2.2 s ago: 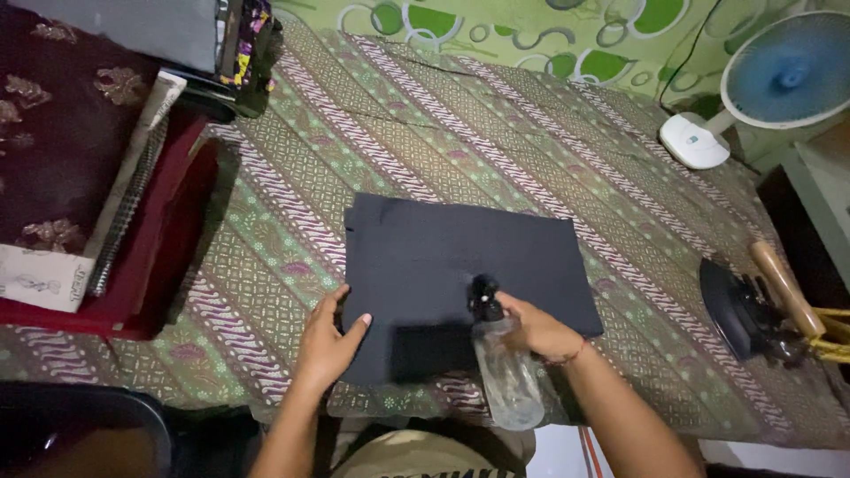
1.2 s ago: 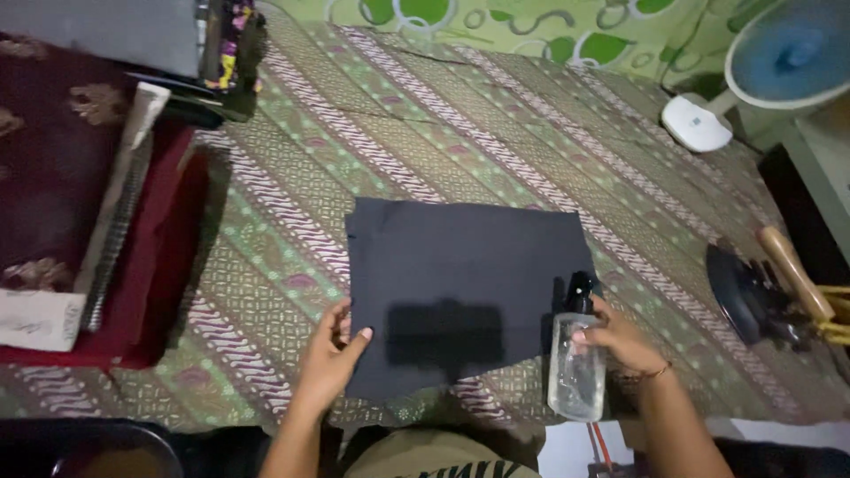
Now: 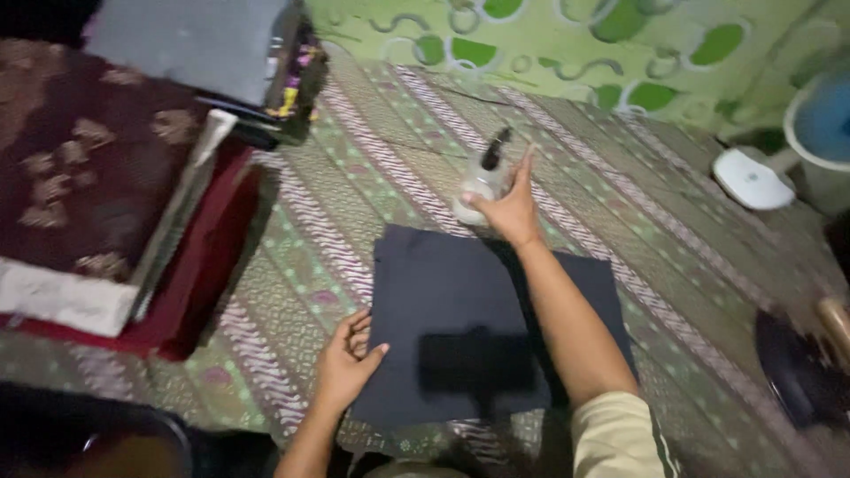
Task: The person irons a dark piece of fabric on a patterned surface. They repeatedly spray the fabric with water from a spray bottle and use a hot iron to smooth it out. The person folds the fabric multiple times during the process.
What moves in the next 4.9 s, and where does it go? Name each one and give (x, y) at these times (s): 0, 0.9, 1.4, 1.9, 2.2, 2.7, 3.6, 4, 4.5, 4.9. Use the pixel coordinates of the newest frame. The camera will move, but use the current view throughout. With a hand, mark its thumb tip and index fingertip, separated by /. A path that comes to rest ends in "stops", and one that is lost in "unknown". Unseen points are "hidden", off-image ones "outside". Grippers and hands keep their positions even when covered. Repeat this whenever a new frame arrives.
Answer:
black iron with wooden handle: (804, 364) (778, 375) (648, 337) (601, 325) (598, 316) (596, 322) (459, 312) (488, 315) (594, 366) (468, 350)
left hand: (382, 350)/(365, 314) (375, 353)/(362, 319) (390, 353)/(369, 316) (386, 361)/(364, 317) (383, 357)/(362, 319) (379, 356)/(365, 317) (350, 401)/(338, 364) (362, 399)/(349, 373) (369, 397)/(357, 375) (358, 386)/(349, 376)
right hand: (466, 199)/(536, 149) (779, 350)/(803, 356) (656, 307)/(681, 281) (624, 281)/(628, 280) (586, 289)/(606, 250) (613, 283)/(651, 266) (471, 279)/(470, 262) (499, 279)/(495, 258) (621, 342)/(611, 316) (479, 309)/(481, 298)

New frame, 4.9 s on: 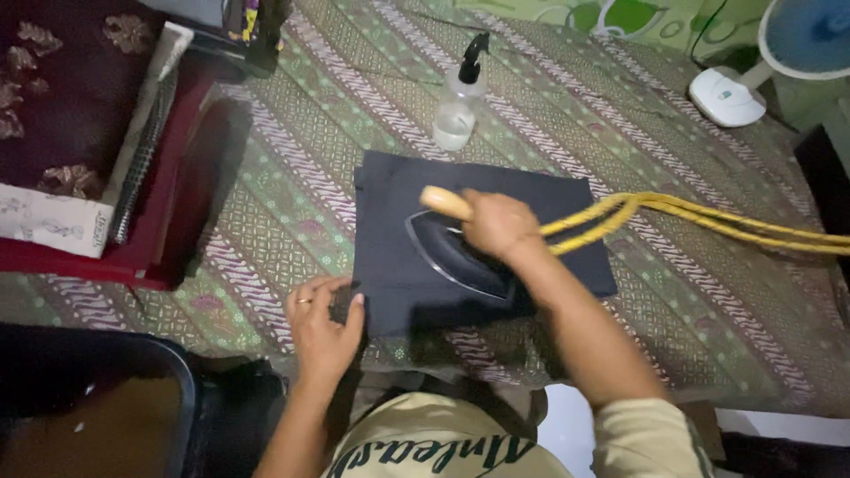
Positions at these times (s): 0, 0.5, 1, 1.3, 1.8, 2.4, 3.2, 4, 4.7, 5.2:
dark gray fabric: (445, 279) (445, 279) (445, 279) (445, 279) (445, 279) (445, 279) (445, 279) (467, 235) (421, 246) (417, 244)
black iron with wooden handle: (462, 250) (433, 274) (586, 266) (592, 239) (580, 196) (535, 210) (675, 247) (706, 260) stops
left hand: (359, 297)/(349, 286) (257, 280)/(245, 258) (368, 275)/(353, 249) (364, 273)/(346, 248) (352, 274)/(336, 248) (375, 268)/(359, 239) (381, 272)/(366, 242) (602, 206)/(568, 194) (364, 221)/(370, 198) (367, 182)/(344, 181)
right hand: (470, 223)/(472, 214) (434, 251)/(425, 242) (605, 246)/(609, 230) (622, 218)/(629, 210) (608, 161)/(613, 161) (554, 172)/(554, 170) (706, 216)/(715, 219) (579, 257)/(594, 256) (376, 282)/(369, 272) (484, 235)/(492, 223)

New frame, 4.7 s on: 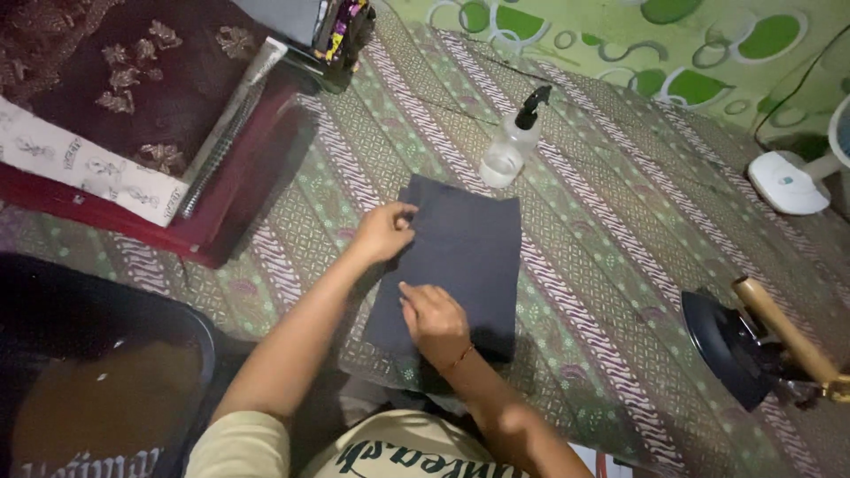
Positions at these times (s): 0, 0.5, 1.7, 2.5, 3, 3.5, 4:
dark gray fabric: (454, 272) (451, 268) (546, 288) (557, 283) (542, 279) stops
black iron with wooden handle: (750, 345) (750, 345) (750, 345) (750, 345) (750, 345) (724, 353) (631, 335)
left hand: (404, 237)/(413, 217) (414, 201)/(392, 196) (570, 214)/(555, 202) (592, 269)/(600, 249) (549, 394)/(566, 348) (538, 391)/(540, 377) (480, 325)/(470, 330)
right hand: (404, 299)/(400, 288) (519, 274)/(529, 263) (580, 367)/(600, 338) (566, 338)/(617, 316) (662, 338)/(727, 316) (743, 334)/(747, 327) (658, 310)/(671, 283)

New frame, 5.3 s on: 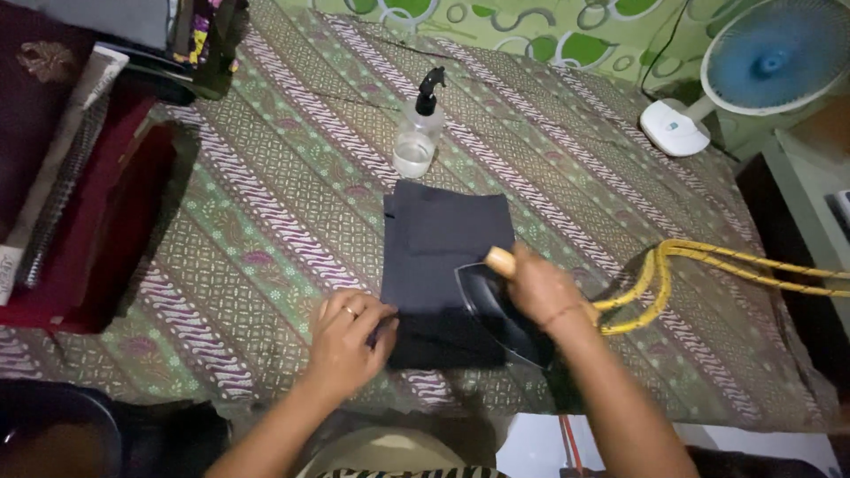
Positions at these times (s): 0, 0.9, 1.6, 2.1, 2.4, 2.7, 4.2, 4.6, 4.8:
dark gray fabric: (445, 276) (445, 276) (445, 276) (445, 276) (445, 276) (445, 276) (589, 173) (486, 249) (478, 273)
black iron with wooden handle: (507, 308) (463, 232) (518, 268) (450, 310) (483, 330) (552, 328) (645, 317) stops
left hand: (391, 325)/(390, 311) (418, 348)/(413, 343) (402, 349)/(403, 338) (386, 220)/(378, 220) (406, 204)/(396, 198) (394, 205)/(390, 208) (474, 92)/(469, 84) (366, 265)/(377, 261) (366, 306)/(375, 308)
right hand: (515, 276)/(519, 264) (466, 212)/(452, 198) (526, 234)/(525, 228) (444, 285)/(443, 275) (476, 303)/(473, 303) (561, 311)/(556, 305) (646, 239)/(653, 228) (556, 318)/(551, 303) (560, 345)/(559, 332)

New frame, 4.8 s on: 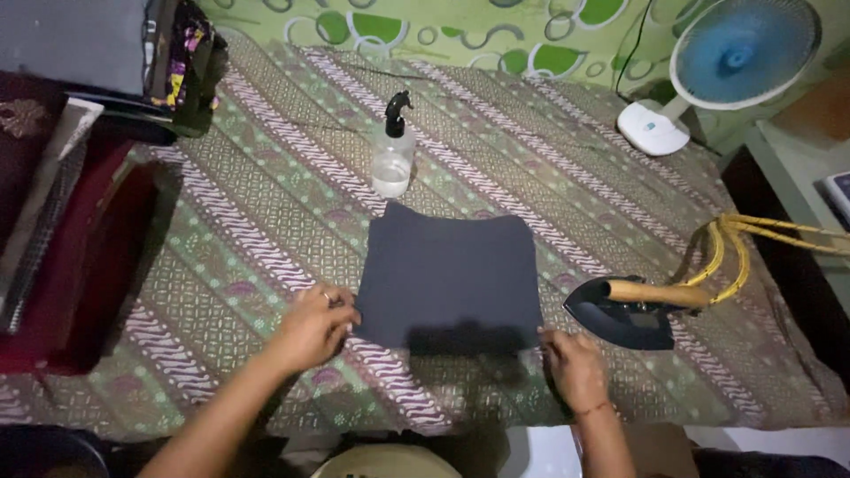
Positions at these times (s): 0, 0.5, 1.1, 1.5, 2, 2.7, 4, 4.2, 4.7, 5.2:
dark gray fabric: (449, 281) (443, 297) (449, 309) (446, 300) (445, 306) (451, 311) (372, 317) (373, 320) (373, 329) (333, 277)
left hand: (347, 321)/(355, 323) (390, 239)/(370, 240) (388, 252)/(361, 254) (389, 249)/(365, 230) (389, 252)/(372, 234) (398, 256)/(382, 227) (323, 262)/(304, 238) (322, 258)/(310, 235) (320, 275)/(315, 264) (272, 256)/(271, 236)
right hand: (549, 351)/(546, 337) (514, 294)/(518, 267) (540, 343)/(548, 324) (535, 347)/(545, 327) (534, 342)/(540, 347) (535, 343)/(540, 337) (491, 307)/(492, 293) (471, 302)/(486, 287) (469, 300)/(470, 301) (452, 238)/(462, 229)

